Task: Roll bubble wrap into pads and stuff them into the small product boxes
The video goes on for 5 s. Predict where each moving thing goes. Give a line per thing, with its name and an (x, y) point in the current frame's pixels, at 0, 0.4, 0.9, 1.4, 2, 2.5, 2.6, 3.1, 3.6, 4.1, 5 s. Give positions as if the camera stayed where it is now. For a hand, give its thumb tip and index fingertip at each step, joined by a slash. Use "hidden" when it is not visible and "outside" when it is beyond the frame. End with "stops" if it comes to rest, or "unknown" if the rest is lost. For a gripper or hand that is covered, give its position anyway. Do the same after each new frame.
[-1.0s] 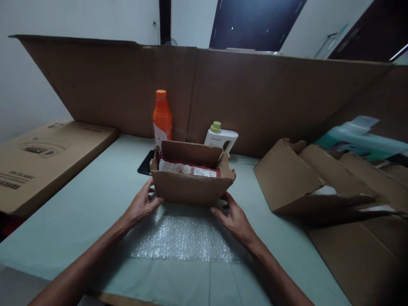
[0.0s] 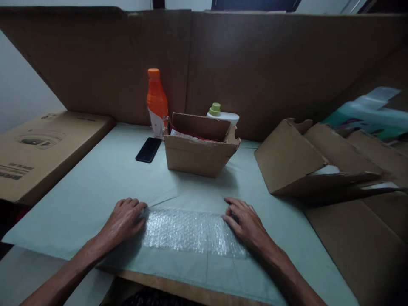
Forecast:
bubble wrap strip: (188, 231) (179, 255) (168, 259) (171, 272) (180, 261) (170, 281) (165, 289) (171, 266) (175, 236) stops
left hand: (139, 217)/(146, 210) (180, 181)/(185, 181) outside/(165, 246) outside/(185, 294) outside/(188, 270) outside/(182, 294) outside/(178, 302) (164, 256)/(171, 228) (168, 238)/(170, 212) (165, 242)/(172, 227) (170, 242)/(179, 225)
right hand: (226, 215)/(228, 218) (209, 289)/(200, 270) (204, 293)/(193, 279) (211, 291)/(202, 272) (184, 192)/(184, 180) (187, 191)/(187, 180) (187, 203)/(186, 189) (197, 247)/(191, 221) (186, 272)/(181, 261) (190, 252)/(186, 242) (194, 242)/(188, 234)

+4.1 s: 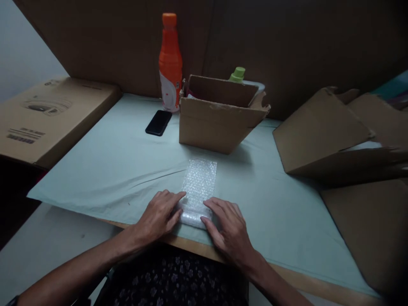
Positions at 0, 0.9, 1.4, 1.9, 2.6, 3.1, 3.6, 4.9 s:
bubble wrap strip: (198, 196) (199, 198) (197, 187) (199, 193) (209, 194) (266, 168) hidden hidden
small cardboard box with red-and-white packet: (220, 116) (220, 116) (220, 116) (220, 116) (220, 116) (222, 117) (220, 170) (208, 159)
left hand: (178, 209)/(186, 196) (185, 208)/(194, 194) (188, 195)/(191, 176) (191, 190)/(193, 172) (202, 194)/(205, 181) (200, 110)/(204, 106) (178, 181)/(190, 182) (191, 181)/(180, 158)
right hand: (205, 218)/(201, 209) (209, 210)/(202, 203) (208, 195)/(200, 188) (216, 206)/(214, 182) (216, 197)/(211, 189) (282, 170)/(281, 163) unknown

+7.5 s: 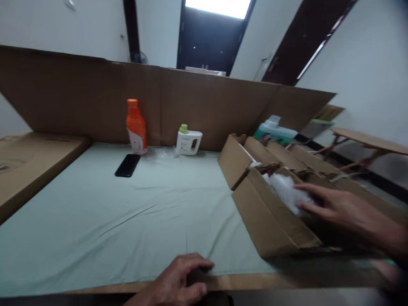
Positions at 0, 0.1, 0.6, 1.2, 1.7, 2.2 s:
bubble wrap strip: (288, 192) (300, 184) (197, 221) (200, 218) (188, 153) (175, 152)
loosely curled bubble wrap: hidden hidden hidden (259, 163) (267, 155) (274, 149)
left hand: (208, 292)/(211, 259) (210, 279)/(207, 238) (195, 210)/(193, 209) (200, 212)/(198, 211) (185, 154)/(184, 150) (186, 178)/(185, 164)
right hand: (296, 198)/(295, 189) (295, 199)/(292, 187) (257, 163)/(255, 164) (266, 157)/(264, 160) (281, 149)/(278, 151) (278, 157)/(278, 160)

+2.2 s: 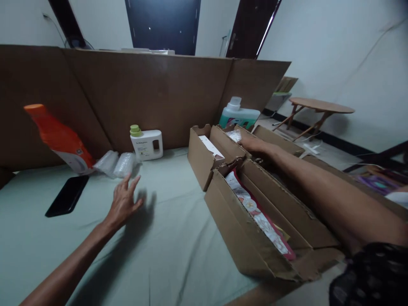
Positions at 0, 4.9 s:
loosely curled bubble wrap: (234, 135) (63, 241)
left hand: (141, 194)/(139, 175) (80, 226)/(81, 209)

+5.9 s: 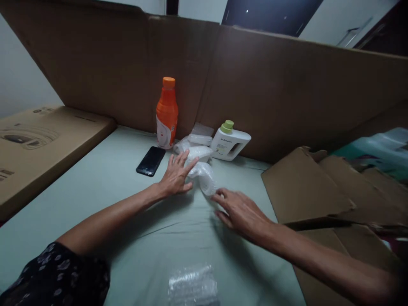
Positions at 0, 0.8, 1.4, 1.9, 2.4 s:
small cardboard box with red-and-white packet: (341, 268) (341, 268) (341, 268) (341, 268) (312, 271)
loosely curled bubble wrap: (202, 173) (194, 159) (205, 166) stops
rolled bubble wrap pad: (193, 286) (193, 286) (191, 280) (183, 258) (191, 277)
left hand: (189, 183)/(196, 159) (182, 174)/(187, 169) outside/(185, 264) (165, 266)/(178, 246) (173, 283)/(182, 246)
right hand: (216, 211)/(209, 204) (200, 176)/(194, 168) (206, 247)/(196, 240) outside outside

